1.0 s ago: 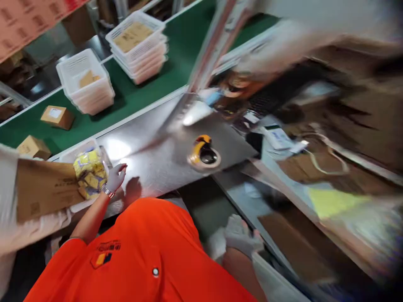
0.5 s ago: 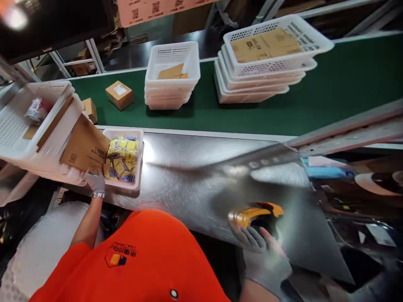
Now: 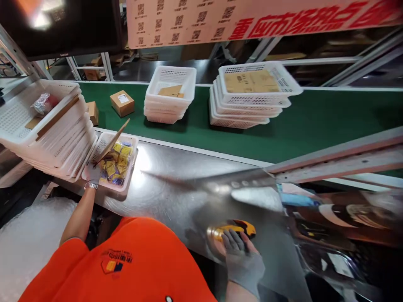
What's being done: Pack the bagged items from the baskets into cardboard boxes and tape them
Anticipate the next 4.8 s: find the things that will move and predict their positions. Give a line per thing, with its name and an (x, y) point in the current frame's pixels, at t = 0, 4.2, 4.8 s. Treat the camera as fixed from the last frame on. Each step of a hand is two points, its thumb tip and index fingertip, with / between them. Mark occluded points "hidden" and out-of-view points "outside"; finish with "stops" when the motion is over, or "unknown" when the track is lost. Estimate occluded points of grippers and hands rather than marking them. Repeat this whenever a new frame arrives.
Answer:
brown cardboard box: (110, 144) (211, 217) (206, 223)
yellow tape dispenser: (232, 235) (287, 232) (238, 227)
left hand: (98, 163)/(98, 163) (176, 184)/(176, 189) (166, 171)/(168, 170)
right hand: (244, 239)/(240, 235) (307, 246)/(299, 232) (251, 227)/(238, 219)

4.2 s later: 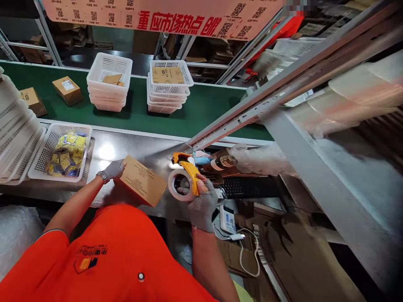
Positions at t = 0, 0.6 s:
yellow tape dispenser: (184, 179) (156, 182)
left hand: (125, 163)/(126, 168) (114, 153)/(117, 153)
right hand: (194, 184)/(193, 178) (167, 181)/(162, 179)

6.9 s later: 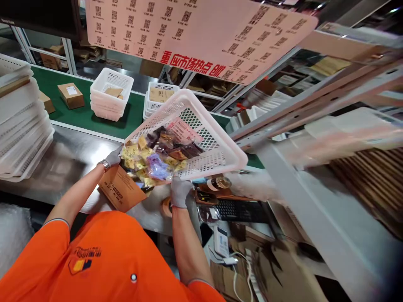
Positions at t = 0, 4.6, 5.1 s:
white plastic basket: (183, 141) (174, 162) (174, 162)
bunch of yellow and purple bagged items: (157, 157) (133, 187) (128, 183)
red paper card: (183, 132) (114, 189) (117, 191)

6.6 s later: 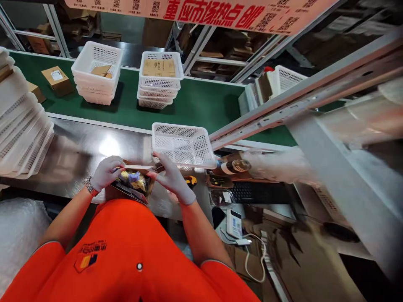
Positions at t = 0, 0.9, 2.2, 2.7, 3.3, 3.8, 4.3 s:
brown cardboard box: (131, 186) (125, 186) (128, 178) (131, 180) (126, 178) stops
bunch of yellow and purple bagged items: (133, 180) (126, 181) (126, 175) (131, 180) (130, 183) (130, 181) (131, 178)
red paper card: (139, 166) (120, 195) (118, 185) (150, 174) (130, 164) hidden hidden
left hand: (124, 167)/(125, 169) (100, 180)/(101, 179) (105, 170)/(109, 161) (120, 171)/(124, 164) (129, 184)/(122, 179) (129, 193)/(123, 180) (125, 182)/(124, 170)
right hand: (147, 173)/(144, 161) (144, 194)/(146, 175) (130, 196)/(128, 197) (166, 185)/(161, 181) (144, 175)/(142, 174) (141, 178)/(138, 176) (138, 176)/(131, 171)

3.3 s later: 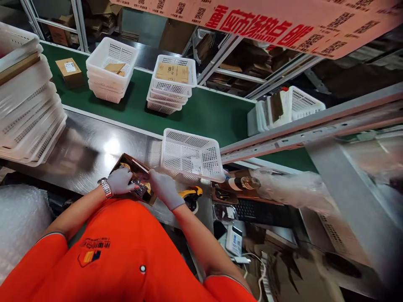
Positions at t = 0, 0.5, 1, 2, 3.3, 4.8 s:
left hand: (138, 186)/(131, 179) (137, 194)/(132, 181) (134, 183)/(134, 170) unknown
right hand: (154, 178)/(151, 178) (149, 181)/(146, 179) (148, 179)/(141, 173) (134, 183)/(132, 170) (133, 185)/(133, 164) (178, 193)/(196, 196)

